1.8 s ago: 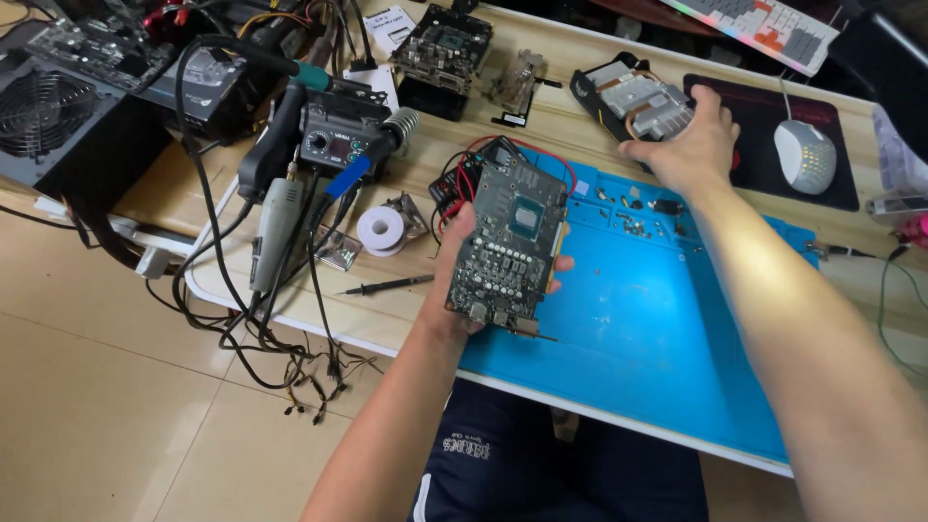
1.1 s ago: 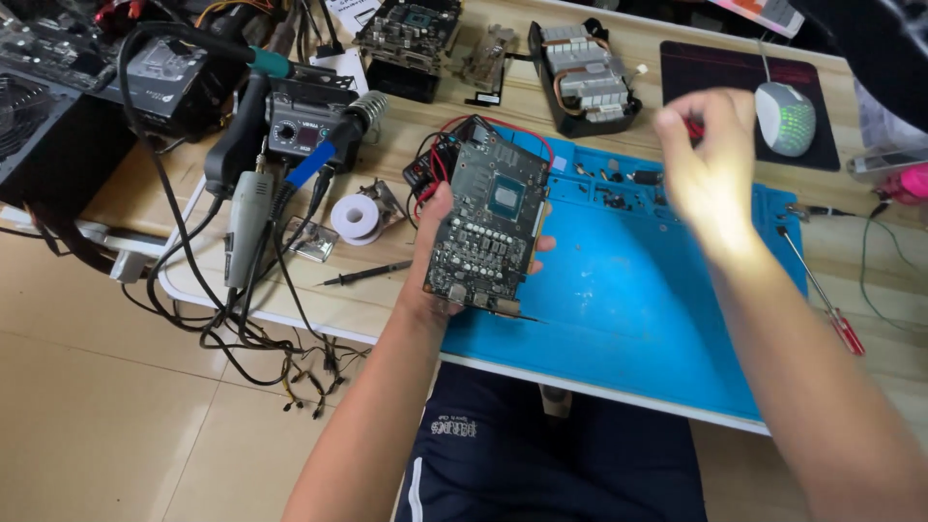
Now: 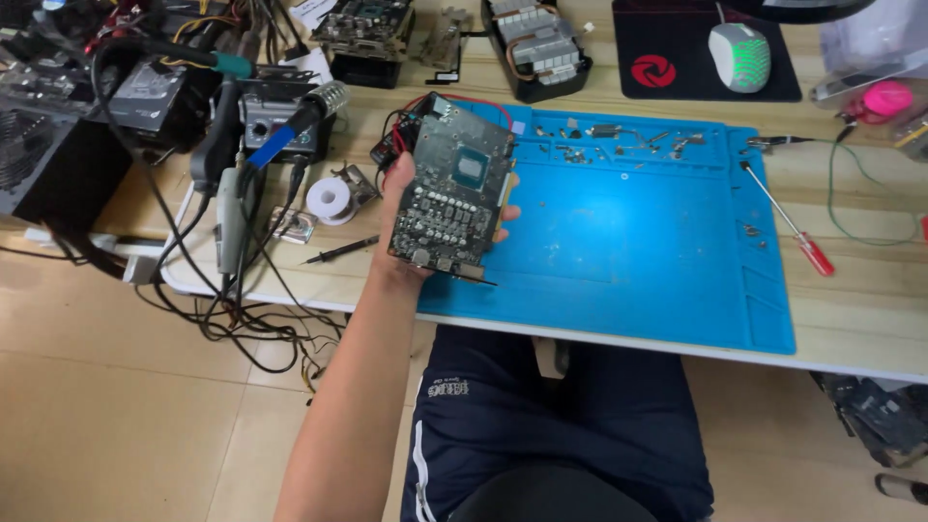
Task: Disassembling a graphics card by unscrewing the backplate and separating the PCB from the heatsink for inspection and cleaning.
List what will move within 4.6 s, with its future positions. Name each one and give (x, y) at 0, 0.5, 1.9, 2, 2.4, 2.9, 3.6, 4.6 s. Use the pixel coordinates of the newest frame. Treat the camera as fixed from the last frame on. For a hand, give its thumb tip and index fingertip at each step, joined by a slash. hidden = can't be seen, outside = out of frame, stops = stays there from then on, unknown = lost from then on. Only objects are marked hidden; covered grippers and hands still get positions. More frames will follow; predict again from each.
left hand: (408, 141)/(499, 155) (410, 139)/(494, 151) (413, 151)/(480, 143) (411, 150)/(479, 143) (412, 149)/(483, 144) (414, 146)/(490, 148) (417, 151)/(501, 150) (418, 144)/(492, 145)
right hand: (606, 482)/(592, 473) (553, 209)/(548, 204) (767, 229)/(762, 225) (768, 231)/(764, 226) (722, 220)/(708, 203) (716, 199)/(715, 200) (734, 213)/(732, 218) (713, 235)/(716, 237)

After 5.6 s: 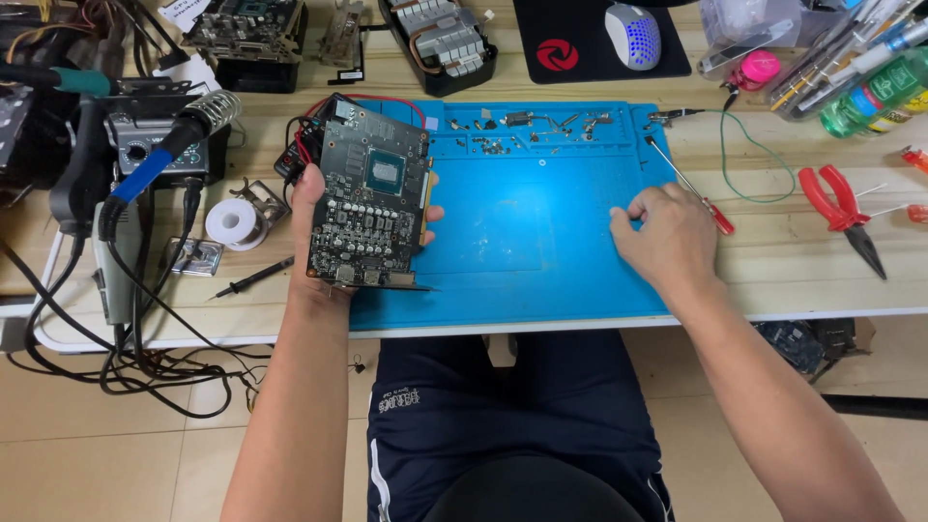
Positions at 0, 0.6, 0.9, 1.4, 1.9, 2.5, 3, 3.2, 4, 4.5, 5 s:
right hand: (617, 217)/(634, 222) (672, 217)/(662, 220) (662, 192)/(655, 200) (531, 59)/(534, 71) (526, 73)/(514, 53) (548, 171)/(539, 164) (550, 164)/(548, 165) (550, 165)/(551, 166) (547, 165)/(553, 174) (551, 172)/(553, 178) (543, 177)/(549, 178)

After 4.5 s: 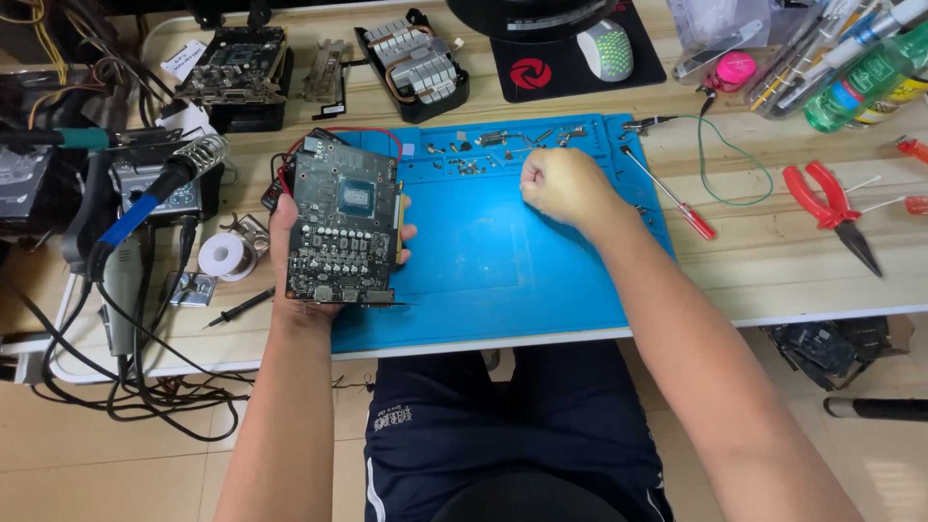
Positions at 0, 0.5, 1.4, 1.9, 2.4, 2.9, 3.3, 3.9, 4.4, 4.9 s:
tiny white washer: hidden hidden (530, 180) (530, 177) (529, 175) (527, 182) (522, 180) (517, 187) (514, 198) (514, 197)
left hand: (282, 189)/(357, 176) (281, 185)/(361, 176) (282, 184)/(366, 176) (284, 186)/(367, 179) (286, 189)/(366, 182) (283, 185)/(371, 186) stops
right hand: (530, 188)/(532, 193) (522, 193)/(529, 193) (536, 173)/(530, 175) (536, 175)/(528, 177) (542, 177)/(535, 178) (541, 183)/(534, 180) (538, 186)/(532, 178) (524, 188)/(522, 182) (512, 190)/(519, 197) (518, 192)/(512, 191)

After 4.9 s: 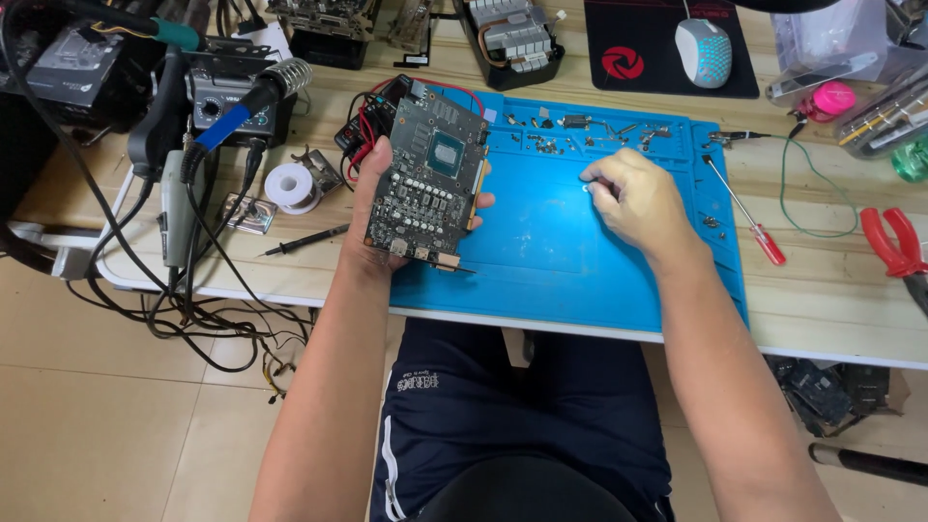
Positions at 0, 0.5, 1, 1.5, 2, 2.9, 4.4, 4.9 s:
left hand: (388, 128)/(468, 147) (388, 125)/(468, 145) (390, 128)/(463, 143) (390, 139)/(473, 140) (388, 127)/(470, 138) (386, 124)/(465, 140) (391, 131)/(451, 132) (390, 131)/(448, 132)
right hand: (592, 183)/(587, 181) (583, 181)/(586, 186) (686, 161)/(682, 163) (728, 220)/(718, 225) (712, 221)/(706, 216) (689, 224)/(669, 229) unknown

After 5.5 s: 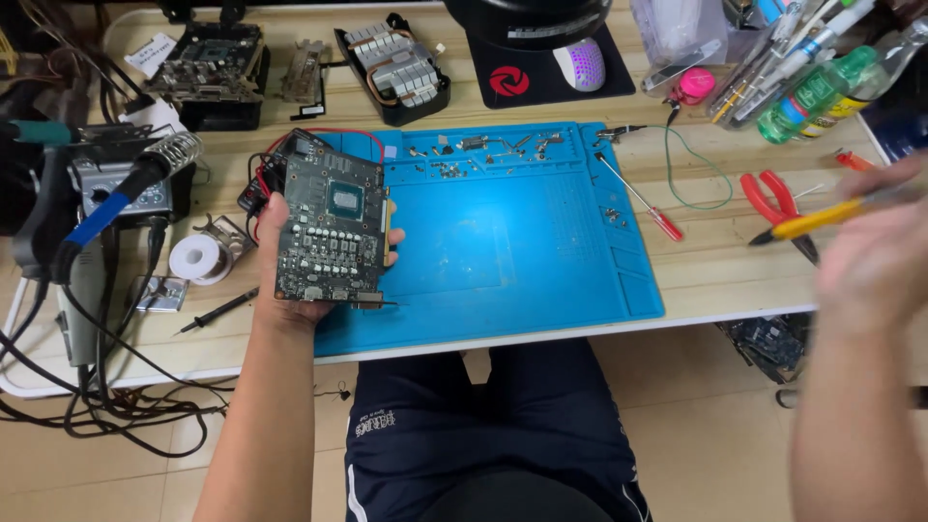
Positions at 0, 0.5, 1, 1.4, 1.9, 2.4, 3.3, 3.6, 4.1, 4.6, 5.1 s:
yellow-handled brush: (834, 215) (764, 290) (660, 397) (746, 275) (620, 141) (616, 152) (553, 188) (517, 266) (481, 260) (548, 262) (613, 251)
right hand: outside/(901, 172) (796, 275)/(788, 269) (672, 379)/(656, 370) (707, 285)/(675, 271) (604, 152)/(598, 162) (601, 166)/(590, 167) (532, 201)/(525, 206) (491, 291)/(496, 304) (458, 273)/(450, 270) (531, 272)/(536, 282) (602, 259)/(602, 283)

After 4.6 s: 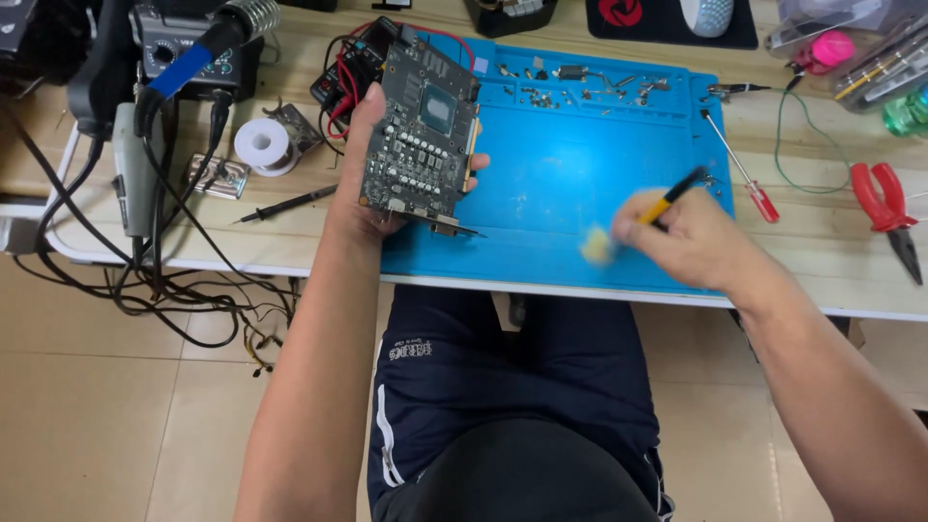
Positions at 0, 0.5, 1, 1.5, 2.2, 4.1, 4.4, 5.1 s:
graphics card circuit board: (420, 132) (419, 130) (420, 125) (420, 130) (421, 129) (419, 132) (457, 135) (566, 198)
yellow-handled brush: (650, 216) (718, 217) (713, 209) (775, 280) (813, 269) (810, 210) stops
left hand: (370, 89)/(465, 100) (372, 86)/(462, 96) (376, 82)/(464, 93) (371, 84)/(461, 95) (373, 87)/(463, 100) (366, 89)/(460, 98) (419, 76)/(505, 100) (530, 97)/(571, 152)
right hand: (623, 225)/(623, 237) (699, 225)/(688, 251) (678, 216)/(665, 230) (743, 286)/(726, 305) (779, 260)/(768, 255) (839, 266)/(842, 207) (837, 248)/(838, 224) (653, 188)/(641, 188)

